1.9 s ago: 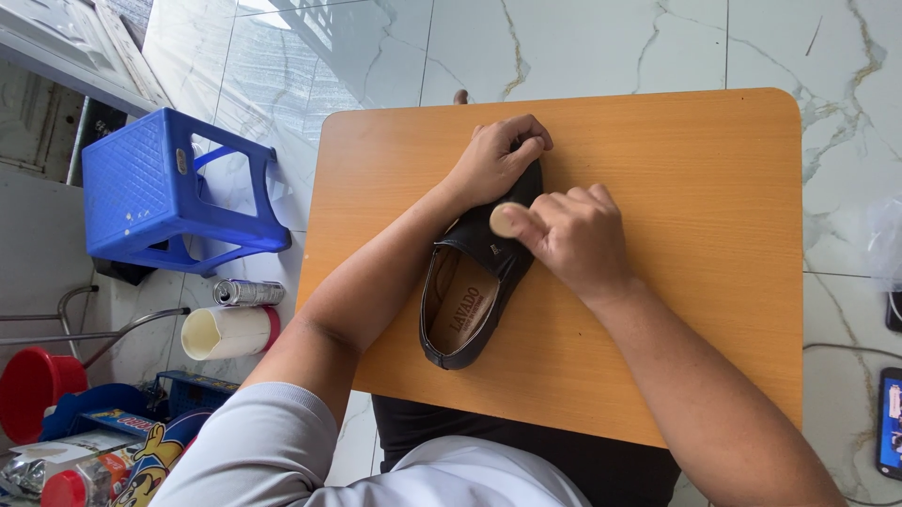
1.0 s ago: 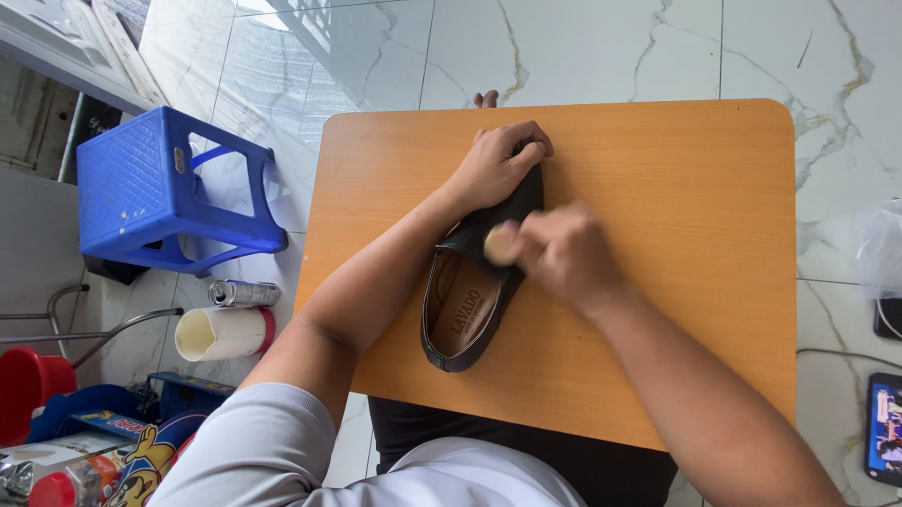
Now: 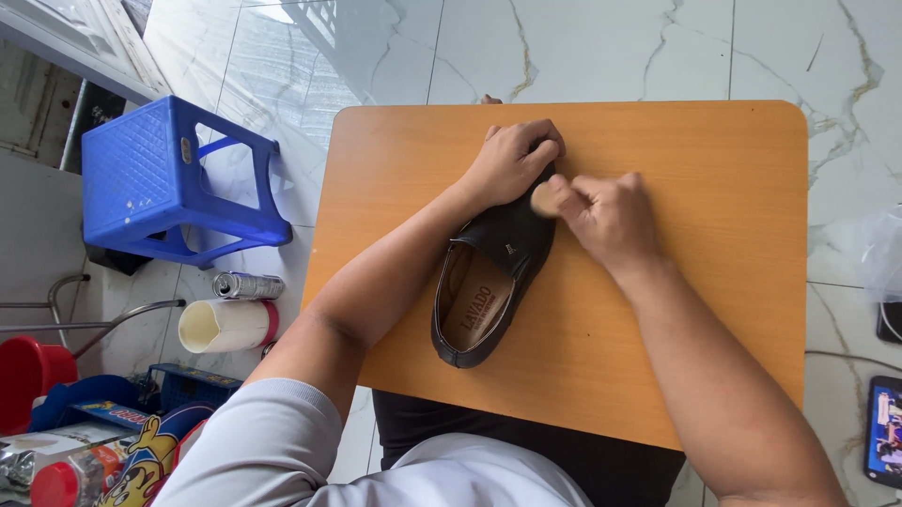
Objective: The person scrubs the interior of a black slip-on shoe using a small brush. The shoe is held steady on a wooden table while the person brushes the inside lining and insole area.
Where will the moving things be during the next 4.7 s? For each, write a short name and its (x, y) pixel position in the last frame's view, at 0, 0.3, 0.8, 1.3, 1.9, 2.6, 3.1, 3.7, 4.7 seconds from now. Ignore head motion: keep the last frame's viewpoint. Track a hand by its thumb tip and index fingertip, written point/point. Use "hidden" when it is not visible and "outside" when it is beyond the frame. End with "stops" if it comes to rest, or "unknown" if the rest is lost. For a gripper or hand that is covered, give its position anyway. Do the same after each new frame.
small wooden shoe brush: (551, 200) (507, 273) (532, 237) (538, 224) (503, 269) (519, 248) (539, 222) (508, 256) (518, 259)
right hand: (557, 185)/(580, 219) (498, 256)/(531, 272) (526, 226)/(558, 240) (537, 211)/(565, 232) (495, 264)/(534, 254) (512, 245)/(551, 234) (528, 217)/(569, 210) (496, 251)/(540, 244) (508, 255)/(552, 247)

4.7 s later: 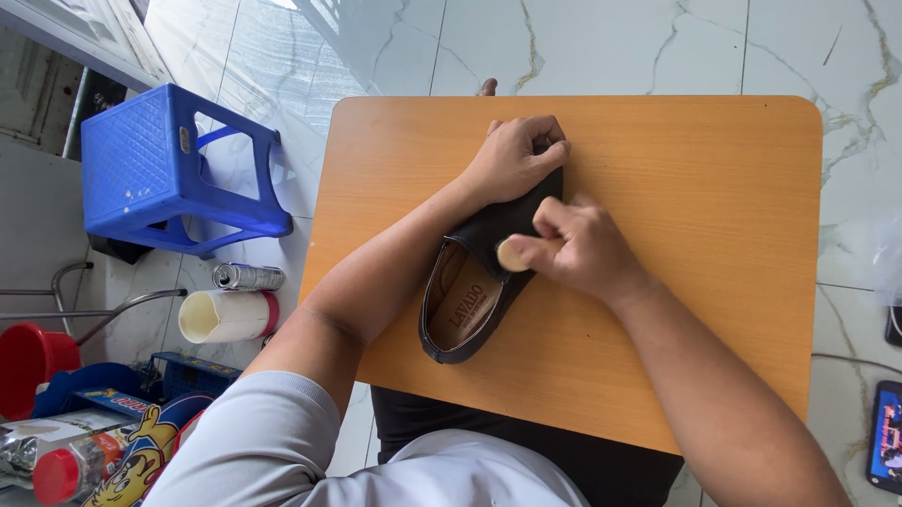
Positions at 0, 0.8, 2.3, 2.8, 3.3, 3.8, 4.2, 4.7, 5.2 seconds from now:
small wooden shoe brush: (519, 253) (526, 255) (526, 255) (536, 237) (535, 233) (509, 265) (510, 262) (504, 274) (514, 260)
right hand: (509, 249)/(554, 242) (518, 248)/(561, 243) (513, 249)/(561, 246) (529, 230)/(567, 228) (523, 236)/(569, 224) (496, 270)/(540, 259) (497, 264)/(540, 256) (489, 279)/(534, 269) (502, 260)/(542, 249)

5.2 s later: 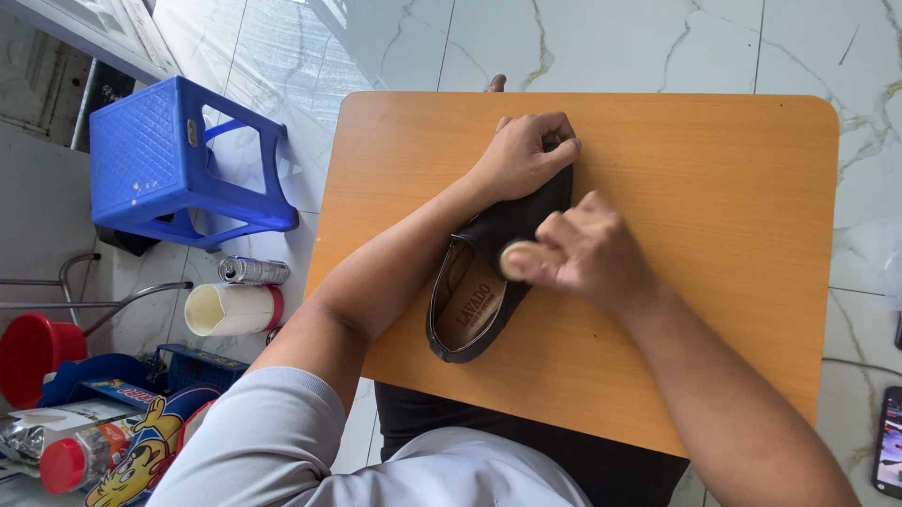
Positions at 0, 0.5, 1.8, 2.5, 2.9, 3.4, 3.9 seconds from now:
small wooden shoe brush: (526, 259) (546, 242) (538, 254) (532, 258) (519, 267) (532, 253) (549, 231)
right hand: (513, 259)/(554, 249) (529, 243)/(576, 239) (525, 260)/(566, 248) (518, 268)/(560, 253) (506, 275)/(547, 261) (522, 260)/(561, 243) (537, 241)/(577, 224)

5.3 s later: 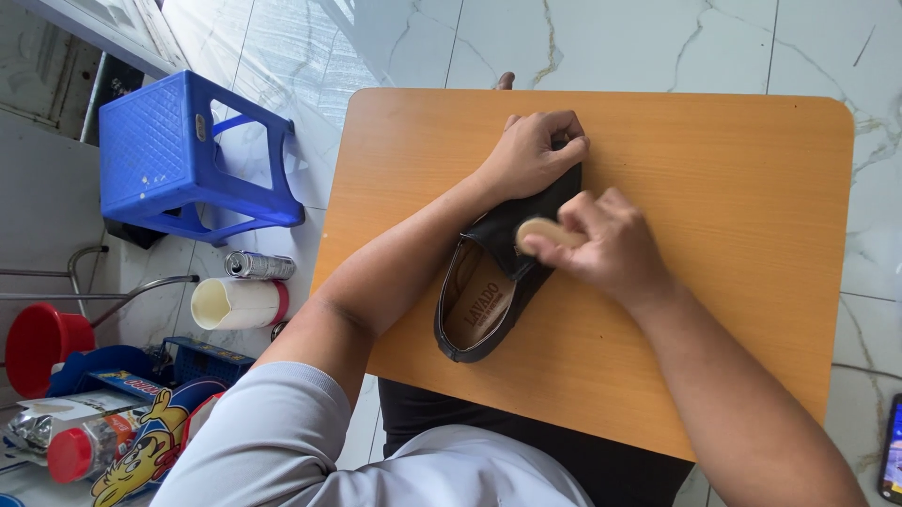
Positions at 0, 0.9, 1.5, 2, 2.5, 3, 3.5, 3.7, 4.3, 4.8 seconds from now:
small wooden shoe brush: (544, 235) (556, 220) (526, 252) (510, 270) (514, 267) (524, 253) (543, 223) (578, 177) (601, 160) (594, 172)
left hand: (582, 144)/(575, 152) (582, 146)/(575, 151) (579, 143)/(574, 151) (581, 144)/(575, 152) (578, 144)/(573, 151) (580, 143)/(574, 151) (588, 134)/(578, 154) (580, 124)/(568, 153) (585, 127)/(574, 159) (588, 123)/(575, 160)
right hand: (530, 246)/(571, 231) (543, 230)/(585, 218) (514, 265)/(551, 250) (493, 284)/(536, 267) (504, 279)/(540, 260) (511, 261)/(550, 246) (526, 239)/(571, 220) (558, 186)/(601, 185) (607, 152)/(612, 158) (603, 160)/(611, 180)

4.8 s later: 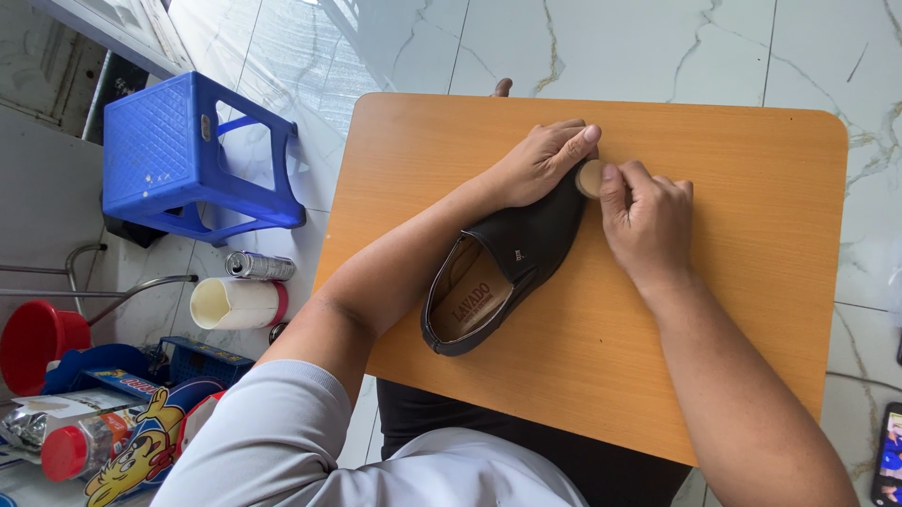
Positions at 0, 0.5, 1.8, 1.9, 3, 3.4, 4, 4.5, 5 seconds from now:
small wooden shoe brush: (596, 179) (553, 232) (552, 240) (513, 267) (530, 257) (523, 267) (564, 214) (529, 252) (516, 273)
left hand: (591, 130)/(578, 167) (596, 143)/(583, 166) (597, 153)/(570, 168) (595, 150)/(565, 168) (587, 139)/(560, 159) stops
right hand: (605, 168)/(612, 188) (555, 221)/(578, 235) (546, 229)/(578, 242) (507, 260)/(542, 265) (519, 246)/(553, 256) (516, 252)/(548, 263) (567, 203)/(592, 226) (530, 240)/(552, 257) (507, 261)/(540, 275)

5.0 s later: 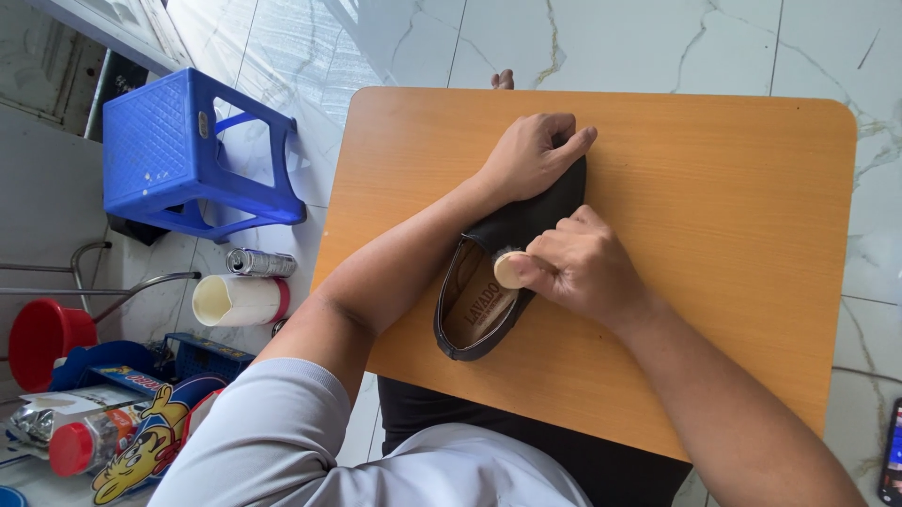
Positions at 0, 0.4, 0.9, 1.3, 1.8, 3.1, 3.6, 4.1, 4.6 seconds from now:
small wooden shoe brush: (516, 269) (514, 271) (513, 269) (516, 269) (525, 262) (529, 257) (553, 228) stops
right hand: (507, 257)/(541, 272) (504, 267)/(539, 273) (503, 265)/(536, 266) (509, 267)/(537, 269) (515, 262)/(545, 264) (524, 253)/(551, 257) (549, 219)/(576, 230) stops

